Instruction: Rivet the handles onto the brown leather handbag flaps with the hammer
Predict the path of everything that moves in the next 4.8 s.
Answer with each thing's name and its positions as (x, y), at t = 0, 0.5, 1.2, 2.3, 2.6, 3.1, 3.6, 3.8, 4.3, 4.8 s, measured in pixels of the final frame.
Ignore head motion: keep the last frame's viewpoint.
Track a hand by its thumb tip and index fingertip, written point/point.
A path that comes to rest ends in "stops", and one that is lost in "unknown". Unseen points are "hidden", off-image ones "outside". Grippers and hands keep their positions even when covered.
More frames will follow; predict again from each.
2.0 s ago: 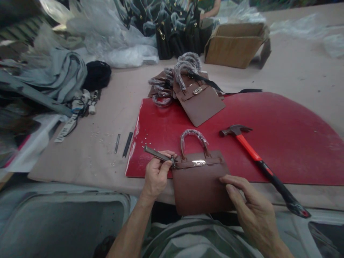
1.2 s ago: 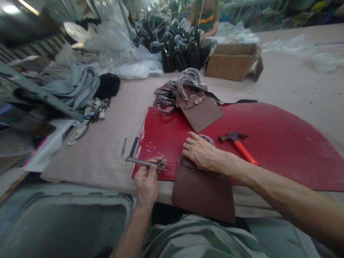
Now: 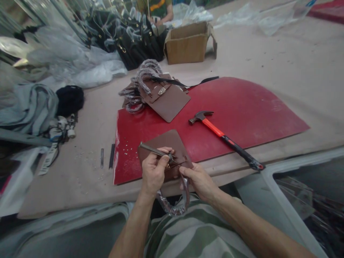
brown leather handbag flap with handle: (168, 149) (165, 149) (162, 152) (160, 151) (159, 151) (160, 152) (160, 153) (161, 151) stops
metal punch tool: (156, 151) (152, 151) (153, 168) (158, 175) (163, 178) (159, 175) (151, 169) (147, 156) (146, 155) (149, 157)
left hand: (168, 154)/(169, 152) (164, 155)/(164, 152) (168, 166)/(168, 159) (168, 168)/(172, 162) (171, 169)/(174, 163) (169, 167)/(172, 162) (165, 166)/(166, 161) (161, 159)/(162, 156) (160, 158)/(159, 155) (163, 160)/(163, 156)
right hand: (178, 168)/(178, 172) (182, 172)/(176, 173) (177, 170)/(174, 175) (178, 168)/(172, 167) (178, 166)/(173, 168) (177, 166)/(174, 168) (176, 167)/(172, 166) (177, 167)/(173, 169) stops

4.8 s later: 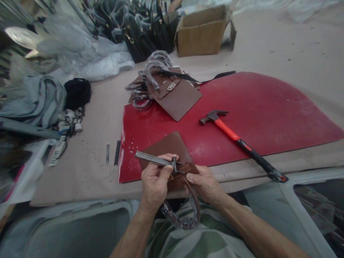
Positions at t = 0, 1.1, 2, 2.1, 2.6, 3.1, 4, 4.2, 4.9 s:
brown leather handbag flap with handle: (170, 153) (170, 154) (163, 149) (163, 150) (161, 150) (161, 150) (161, 150) (161, 150) (170, 153)
metal punch tool: (156, 160) (161, 164) (170, 151) (171, 152) (176, 156) (179, 153) (180, 151) (182, 153) (150, 142)
claw hammer with orange and black handle: (240, 141) (240, 141) (240, 141) (240, 141) (239, 141) (241, 142) (254, 155) (249, 142) (237, 137)
left hand: (171, 165)/(171, 160) (176, 168)/(177, 164) (177, 157)/(180, 153) (178, 158)/(181, 155) (180, 161)/(183, 156) (180, 162)/(184, 160) (180, 162)/(185, 160) (181, 162)/(185, 160) (160, 145)/(162, 145)
right hand: (187, 176)/(180, 174) (189, 180)/(185, 185) (184, 174)/(181, 173) (186, 176)/(184, 177) (227, 152)/(225, 148) (230, 144)/(234, 146) (245, 169)/(259, 177) (239, 140)/(247, 150) (184, 174)/(189, 183)

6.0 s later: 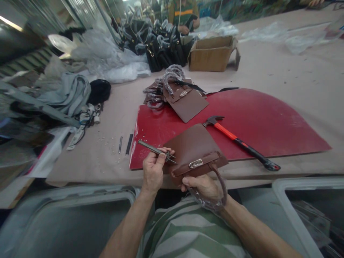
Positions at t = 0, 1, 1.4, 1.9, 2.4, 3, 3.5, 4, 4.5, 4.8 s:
brown leather handbag flap with handle: (192, 153) (191, 152) (189, 152) (187, 151) (187, 151) (191, 148) (190, 148) (187, 143) stops
metal punch tool: (154, 149) (149, 157) (149, 157) (151, 165) (155, 168) (156, 187) (155, 187) (155, 155) (166, 153) (168, 152)
left hand: (165, 152)/(166, 151) (160, 161)/(162, 159) (160, 162)/(162, 159) (164, 167)/(165, 162) (166, 169)/(167, 163) (167, 175)/(168, 168) (167, 174)/(168, 169) (164, 156)/(166, 153) (168, 154)/(171, 150) (170, 155)/(172, 151)
right hand: (184, 179)/(183, 187) (180, 175)/(181, 185) (179, 174)/(180, 186) (177, 170)/(179, 184) (177, 170)/(178, 183) (178, 171)/(181, 184) (177, 170)/(177, 177) (173, 160)/(174, 173) unknown

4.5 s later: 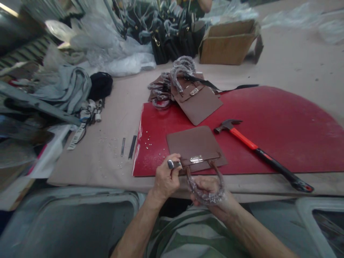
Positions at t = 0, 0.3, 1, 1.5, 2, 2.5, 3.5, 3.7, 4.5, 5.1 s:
claw hammer with orange and black handle: (257, 150) (257, 150) (261, 155) (261, 160) (256, 156) (253, 160) (271, 156) (258, 158) (282, 152) (268, 153)

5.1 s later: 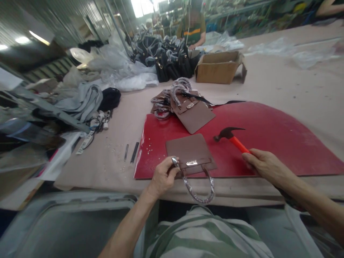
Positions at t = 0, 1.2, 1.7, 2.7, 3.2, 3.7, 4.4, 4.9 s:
brown leather handbag flap with handle: (190, 154) (188, 155) (192, 161) (192, 157) (191, 157) (190, 157) (187, 155) (188, 155)
metal punch tool: (175, 162) (138, 150) (161, 157) (159, 159) (159, 158) (159, 159) (160, 162) (162, 164)
left hand: (176, 168)/(179, 163) (146, 153)/(146, 153) (171, 161)/(172, 158) (169, 163)/(169, 161) (168, 162)/(168, 160) (168, 162)/(168, 160) (168, 166)/(169, 163) (171, 167)/(171, 164)
right hand: (243, 152)/(251, 164) (198, 174)/(196, 159) (215, 184)/(217, 175) (207, 163)/(202, 168) (205, 165)/(202, 166) (202, 164)/(202, 165) (197, 165)/(200, 155) (195, 165)/(196, 157)

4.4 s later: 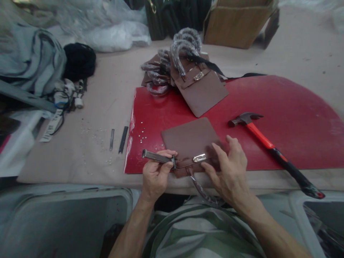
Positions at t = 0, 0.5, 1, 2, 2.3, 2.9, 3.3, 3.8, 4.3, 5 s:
metal punch tool: (159, 158) (162, 159) (161, 161) (167, 178) (168, 175) (174, 170) (179, 167) (184, 162) stops
claw hammer with orange and black handle: (273, 149) (273, 149) (273, 149) (273, 149) (273, 149) (273, 149) (280, 146) (323, 164) outside (281, 154)
left hand: (171, 162)/(172, 159) (174, 164)/(174, 159) (174, 163)/(175, 159) (178, 172)/(180, 168) (179, 171)/(182, 168) (182, 168)/(186, 166) (183, 167)/(188, 164) stops
right hand: (207, 159)/(211, 146) (204, 159)/(205, 148) (205, 159)/(205, 147) (206, 158)/(207, 147) (206, 158)/(207, 147) (213, 158)/(213, 147) (275, 143)/(283, 150) (325, 172)/(306, 187) outside/(324, 228) (274, 148)/(279, 163)

